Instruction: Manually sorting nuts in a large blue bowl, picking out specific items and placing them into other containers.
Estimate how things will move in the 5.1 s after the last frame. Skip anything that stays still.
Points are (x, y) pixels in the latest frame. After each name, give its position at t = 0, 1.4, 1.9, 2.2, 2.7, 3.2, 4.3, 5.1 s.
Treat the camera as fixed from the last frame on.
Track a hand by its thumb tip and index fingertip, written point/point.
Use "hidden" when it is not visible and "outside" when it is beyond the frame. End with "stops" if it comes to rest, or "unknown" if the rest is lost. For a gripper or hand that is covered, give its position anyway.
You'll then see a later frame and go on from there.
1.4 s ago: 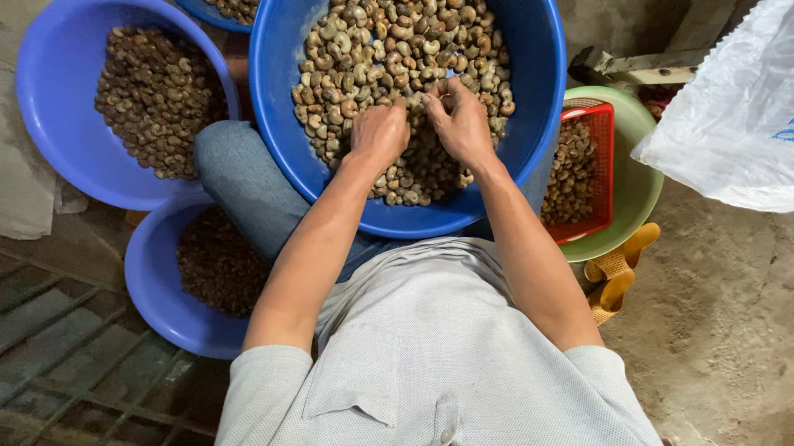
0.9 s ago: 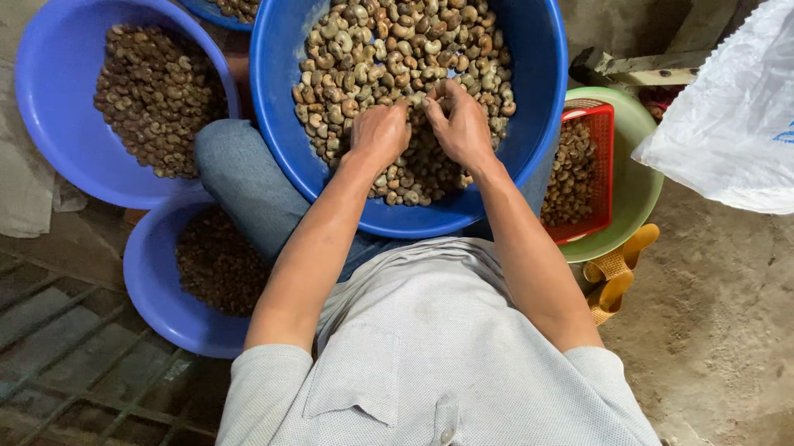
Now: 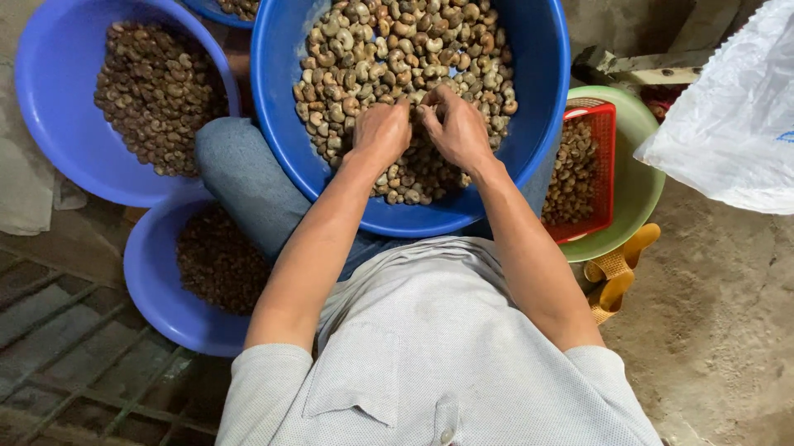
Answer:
handful of cashew nuts: hidden hidden hidden hidden hidden hidden (454, 114) (435, 114)
left hand: (407, 124)/(403, 110) (404, 119)/(402, 102) (404, 135)/(397, 120) (402, 139)/(403, 117) (408, 113)/(411, 115) (410, 85)/(414, 93) (397, 118)/(399, 106) (453, 116)/(459, 105)
right hand: (425, 109)/(427, 106) (433, 109)/(440, 99) (433, 114)/(432, 107) (434, 115)/(435, 109) (434, 131)/(437, 113) (421, 134)/(421, 119) (468, 66)/(448, 85) (452, 76)/(418, 87)

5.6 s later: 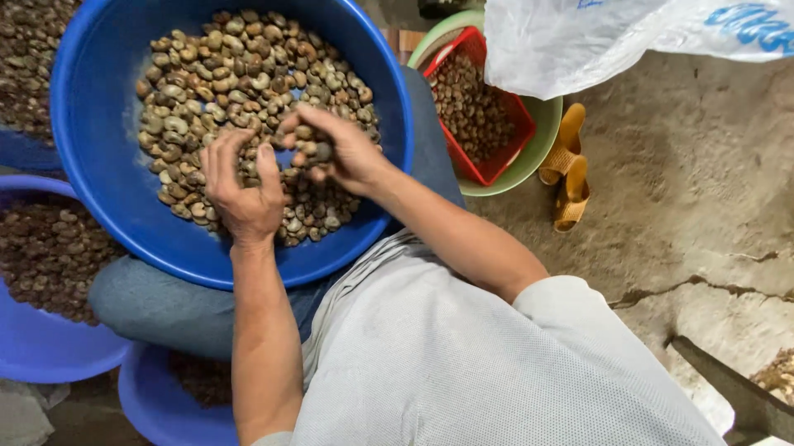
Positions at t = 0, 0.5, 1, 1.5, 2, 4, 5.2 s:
handful of cashew nuts: (310, 145) (476, 109) hidden hidden hidden hidden hidden
left hand: (261, 145)/(254, 134) (251, 151)/(250, 145) (249, 191)/(243, 182) (241, 202)/(230, 196) (251, 167)/(237, 165) (259, 191)/(248, 173) (269, 192)/(245, 178)
right hand: (303, 100)/(285, 121) (505, 83)/(478, 80) (422, 72)/(424, 45) (342, 94)/(337, 58) (380, 121)/(357, 103) outside (284, 158)/(283, 153)

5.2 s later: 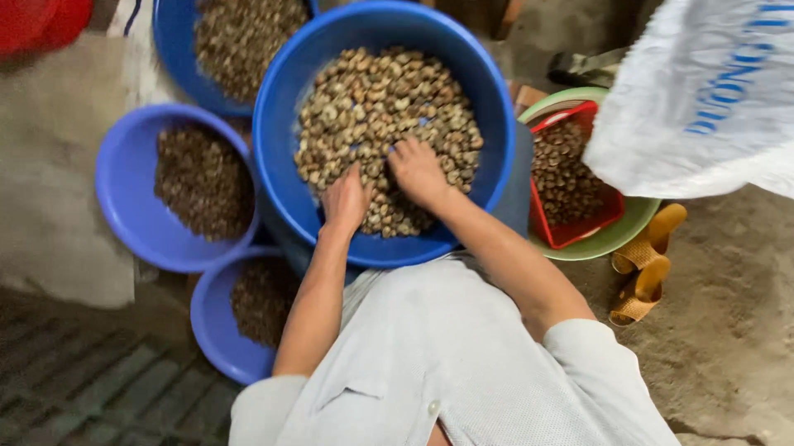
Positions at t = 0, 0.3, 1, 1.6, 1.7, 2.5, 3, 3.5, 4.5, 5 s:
left hand: (369, 184)/(355, 166) (373, 191)/(362, 176) (355, 152)/(358, 155) (356, 167)/(354, 152) (354, 157)/(352, 141) (355, 160)/(339, 155) (355, 165)/(341, 167) (346, 145)/(345, 154) (365, 170)/(351, 154) (374, 172)/(363, 159)
right hand: (393, 161)/(394, 157) (404, 134)/(401, 136) (388, 166)/(385, 152) (384, 144)/(373, 143) (384, 146)/(371, 146) (371, 180)/(372, 161) (371, 178)/(372, 166) (370, 181)/(374, 170) (397, 108)/(391, 134) (410, 122)/(408, 119)

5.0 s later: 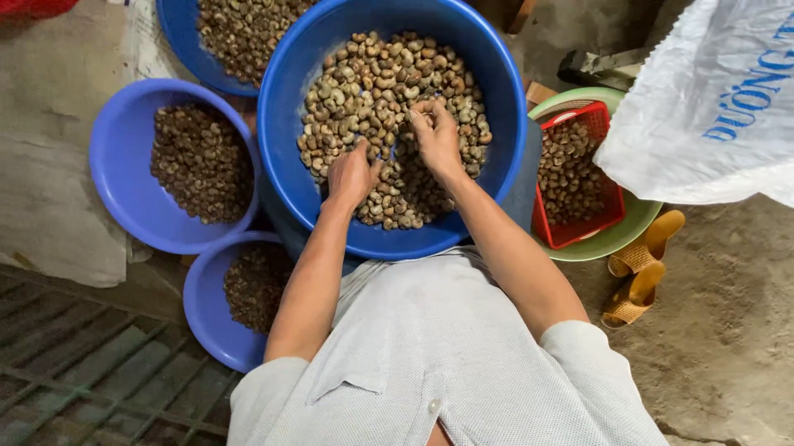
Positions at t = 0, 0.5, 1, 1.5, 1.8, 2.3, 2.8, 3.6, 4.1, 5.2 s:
left hand: (377, 162)/(366, 148) (370, 154)/(362, 146) (378, 163)/(372, 162) (377, 179)/(368, 167) (374, 176)/(365, 172) (347, 129)/(347, 133) (396, 137)/(388, 120) (385, 167)/(380, 150) (380, 167)/(371, 154) (371, 164)/(365, 149)
right hand: (416, 112)/(414, 110) (389, 147)/(387, 144) (389, 151)/(390, 142) (392, 148)/(392, 139) (386, 145)/(395, 141) (384, 107)/(372, 131) (387, 101)/(376, 120) (605, 157)/(585, 161) (598, 167)/(600, 169) (398, 146)/(391, 130)

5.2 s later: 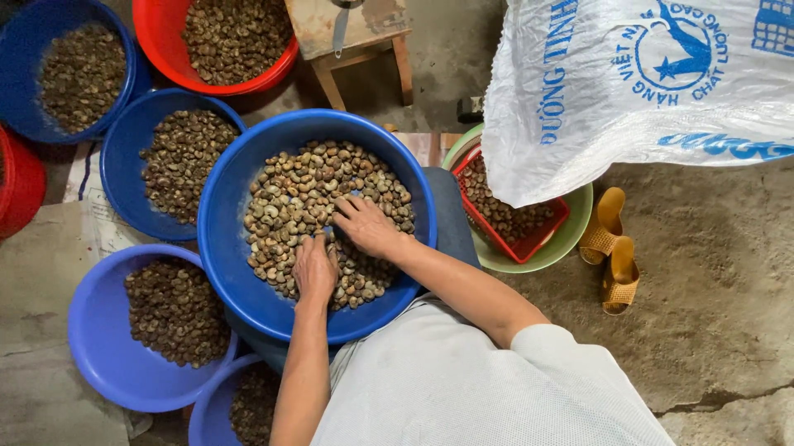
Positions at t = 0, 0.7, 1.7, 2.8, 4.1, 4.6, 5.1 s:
left hand: (333, 250)/(324, 239) (332, 248)/(328, 247) (333, 252)/(322, 249) (316, 237)/(324, 243) stops
right hand: (348, 228)/(337, 217) (344, 215)/(345, 212) (351, 225)/(353, 210) (353, 225)/(354, 214) (354, 227)/(353, 220) stops

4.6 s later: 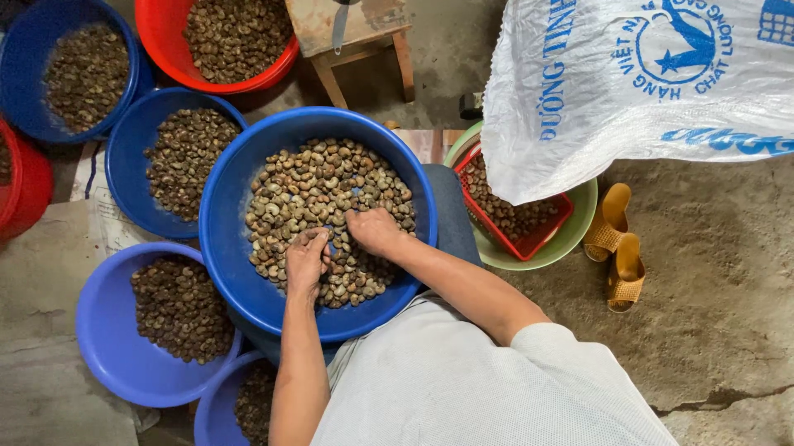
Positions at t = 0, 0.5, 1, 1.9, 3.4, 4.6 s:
left hand: (323, 235)/(324, 233) (322, 233)/(323, 231) (340, 245)/(332, 240) (343, 232)/(339, 229) (321, 210)/(324, 218) (314, 219)/(313, 219)
right hand: (358, 225)/(356, 222) (353, 227)/(353, 220) (342, 191)/(326, 194) (361, 180)/(352, 187) (338, 195)/(350, 200) (351, 220)/(343, 215)

